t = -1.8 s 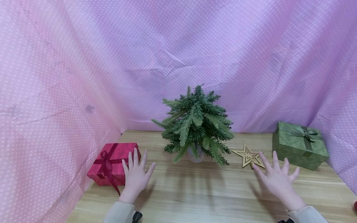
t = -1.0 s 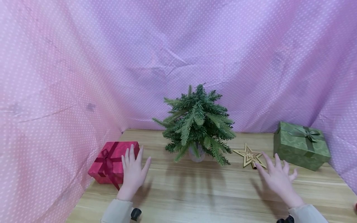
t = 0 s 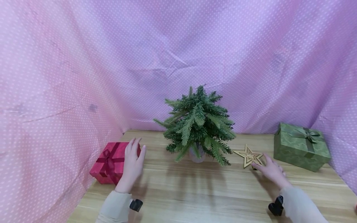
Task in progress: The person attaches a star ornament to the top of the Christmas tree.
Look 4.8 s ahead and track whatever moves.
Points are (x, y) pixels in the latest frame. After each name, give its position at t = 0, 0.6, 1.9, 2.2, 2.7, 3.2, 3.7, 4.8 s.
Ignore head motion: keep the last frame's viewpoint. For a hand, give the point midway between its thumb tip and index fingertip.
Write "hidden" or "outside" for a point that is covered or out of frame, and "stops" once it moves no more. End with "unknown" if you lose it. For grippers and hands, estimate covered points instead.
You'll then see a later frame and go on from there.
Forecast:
left hand: (141, 143) (142, 133) (160, 97) (164, 91) (174, 82) (187, 74) (196, 82) (199, 96)
right hand: (259, 158) (259, 159) (256, 159) (256, 160) (255, 161) (255, 161) (255, 161) (252, 163)

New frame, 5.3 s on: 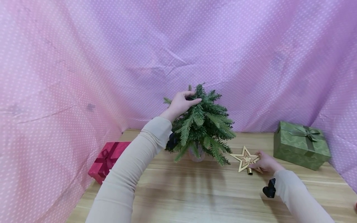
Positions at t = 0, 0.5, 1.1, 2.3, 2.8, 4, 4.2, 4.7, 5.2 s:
gold star tree topper: (245, 159) (244, 160) (240, 158) (245, 149) (246, 145) (253, 133) (255, 131) (259, 127) (262, 118)
right hand: (253, 162) (251, 163) (246, 160) (253, 151) (254, 147) (261, 134) (263, 132) (266, 128) (269, 118)

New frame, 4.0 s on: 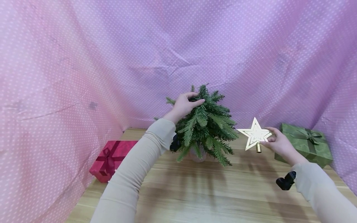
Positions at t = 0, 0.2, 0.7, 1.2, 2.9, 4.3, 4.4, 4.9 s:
gold star tree topper: (255, 134) (257, 133) (261, 128) (264, 120) (252, 99) (237, 86) (235, 85) (231, 80)
right hand: (264, 136) (266, 134) (269, 130) (272, 120) (260, 98) (245, 87) (243, 86) (237, 82)

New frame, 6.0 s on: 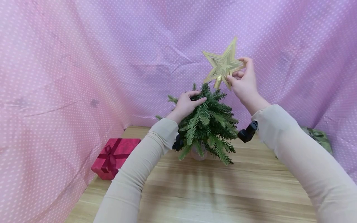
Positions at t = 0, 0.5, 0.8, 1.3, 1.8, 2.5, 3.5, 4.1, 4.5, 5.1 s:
gold star tree topper: (223, 65) (219, 60) (216, 59) (212, 61) (211, 63) (209, 66) (208, 69) (207, 72) stops
right hand: (232, 67) (228, 62) (225, 60) (220, 61) (218, 62) (216, 64) (214, 68) (213, 71) stops

